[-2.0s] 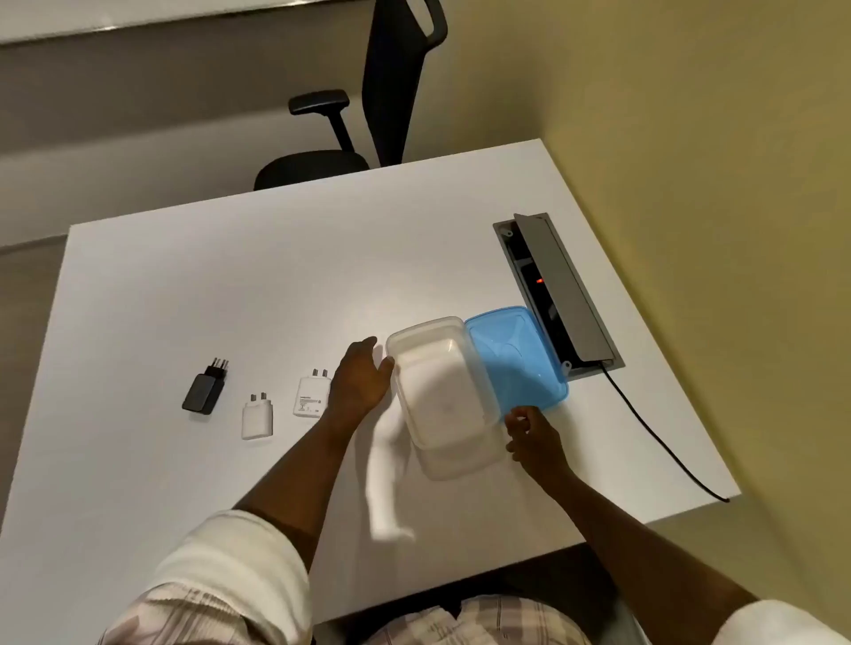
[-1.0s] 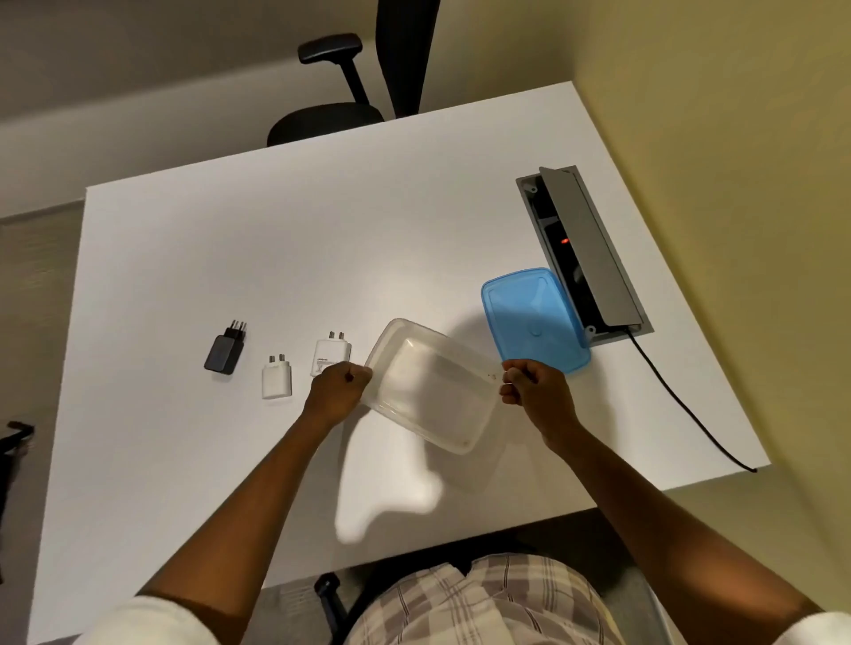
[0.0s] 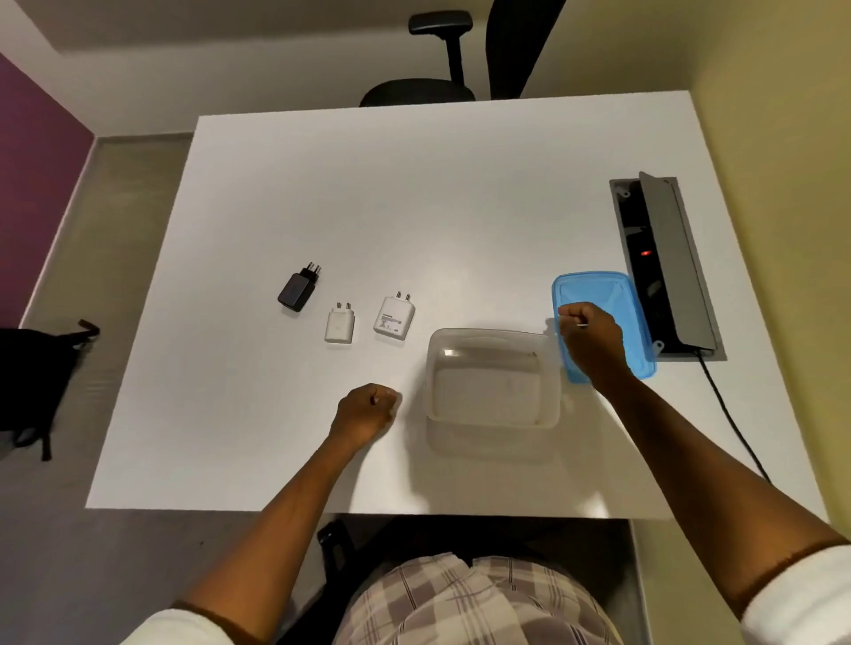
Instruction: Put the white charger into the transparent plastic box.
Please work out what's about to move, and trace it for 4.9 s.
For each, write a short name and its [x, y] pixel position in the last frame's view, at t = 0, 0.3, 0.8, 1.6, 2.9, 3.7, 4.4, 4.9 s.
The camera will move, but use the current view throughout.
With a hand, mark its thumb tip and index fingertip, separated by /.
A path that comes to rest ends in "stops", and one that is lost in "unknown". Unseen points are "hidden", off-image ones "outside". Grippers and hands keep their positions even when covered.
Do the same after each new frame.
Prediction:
small white charger: [340, 324] [340, 324] [340, 324] [337, 337] [441, 377] [437, 378] stops
large white charger with printed label: [394, 317] [394, 317] [394, 317] [394, 317] [394, 317] [385, 313] [382, 300] [472, 372]
left hand: [391, 396]/[399, 407] [324, 400]/[319, 409] [302, 408]/[275, 381] stops
right hand: [567, 322]/[559, 324] [461, 297]/[450, 296] [339, 354]/[351, 314] [341, 360]/[341, 318] [441, 402]/[446, 363] [382, 331]/[384, 304] [399, 314]/[367, 285] [478, 388]/[456, 353]

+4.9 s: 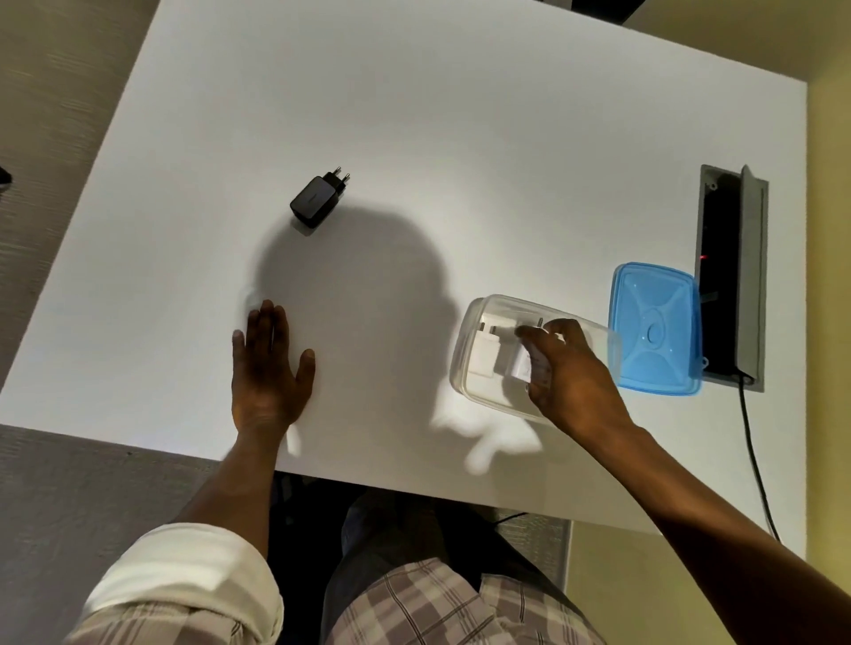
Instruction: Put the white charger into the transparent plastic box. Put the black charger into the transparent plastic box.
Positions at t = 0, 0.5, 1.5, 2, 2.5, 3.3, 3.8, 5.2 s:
black charger: [316, 199] [316, 199] [316, 199] [308, 196] [325, 199] [501, 289] [558, 375] [553, 370]
left hand: [304, 351]/[271, 310] [304, 352]/[271, 310] [305, 353]/[272, 311] [306, 351]/[271, 310] [307, 350]/[272, 311] [303, 353]/[272, 312] [304, 351]/[272, 309] [387, 345]/[350, 300]
right hand: [536, 378]/[519, 331] [520, 383]/[505, 337] [356, 257]/[375, 214] [287, 201]/[325, 175] [320, 216]/[318, 184] [500, 296]/[507, 259] [549, 383]/[571, 357] [599, 353]/[610, 334]

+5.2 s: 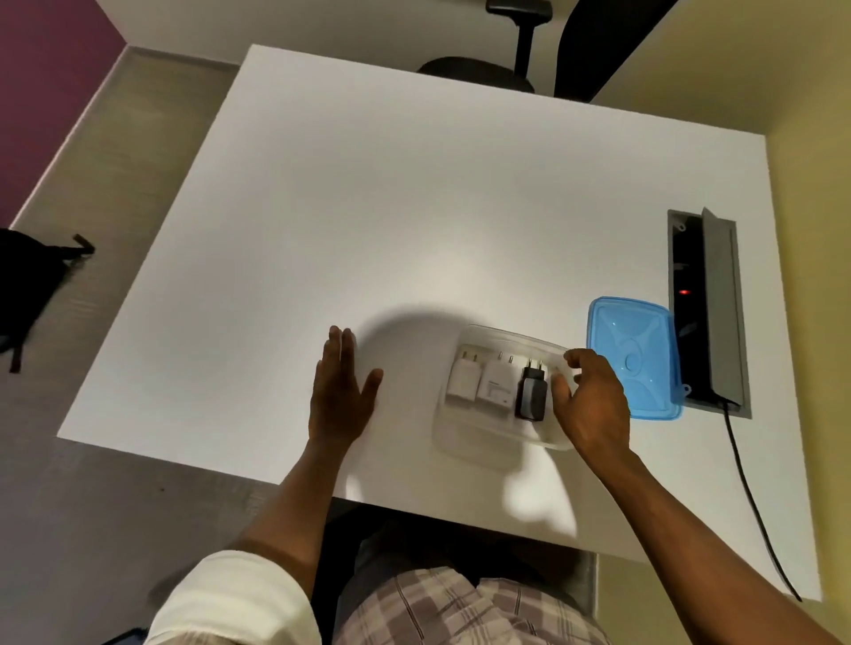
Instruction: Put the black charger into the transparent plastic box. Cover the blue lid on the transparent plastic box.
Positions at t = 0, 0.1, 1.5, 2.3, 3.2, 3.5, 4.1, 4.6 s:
blue plastic lid: [634, 358] [634, 358] [636, 361] [620, 297] [529, 384] [519, 385] stops
left hand: [377, 369]/[347, 332] [400, 353]/[367, 317] [632, 321]/[610, 301] [572, 237]/[560, 256] [488, 364]/[483, 329] [476, 364]/[468, 331] [485, 382]/[457, 333] [490, 373]/[463, 335]
right hand: [561, 373]/[571, 356] [576, 369]/[588, 353] [678, 414]/[673, 414] [701, 343]/[687, 360] [583, 439]/[598, 420] [568, 444]/[585, 416] [566, 426]/[598, 400] [569, 421]/[598, 395]

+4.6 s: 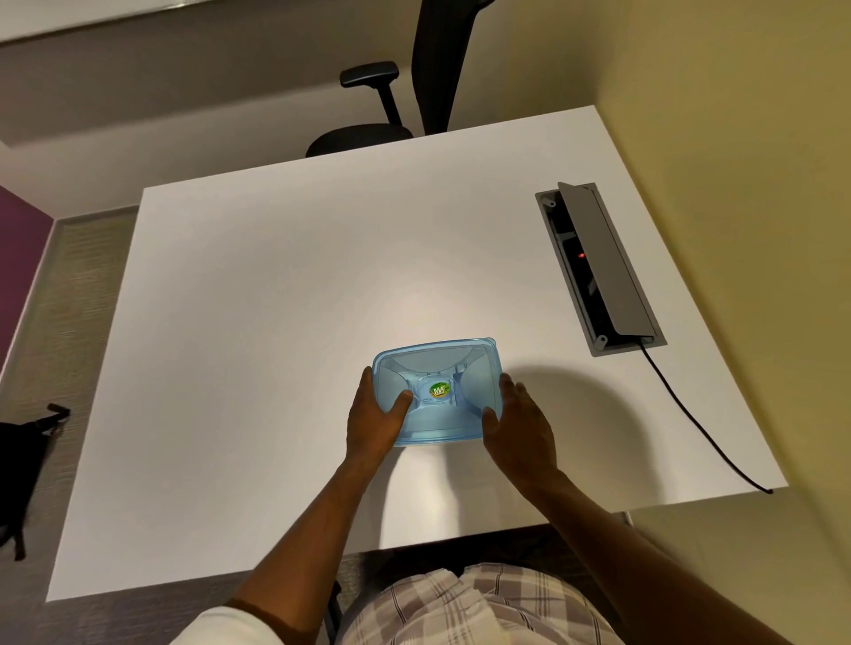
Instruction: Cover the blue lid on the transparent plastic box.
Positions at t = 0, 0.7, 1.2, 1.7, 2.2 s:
left hand: [407, 392]/[377, 367] [415, 402]/[370, 372] [417, 406]/[400, 362] [422, 405]/[400, 364] [428, 408]/[399, 364]
right hand: [488, 408]/[508, 376] [489, 409]/[509, 379] [490, 403]/[501, 372] [454, 393]/[468, 355] [453, 396]/[468, 357]

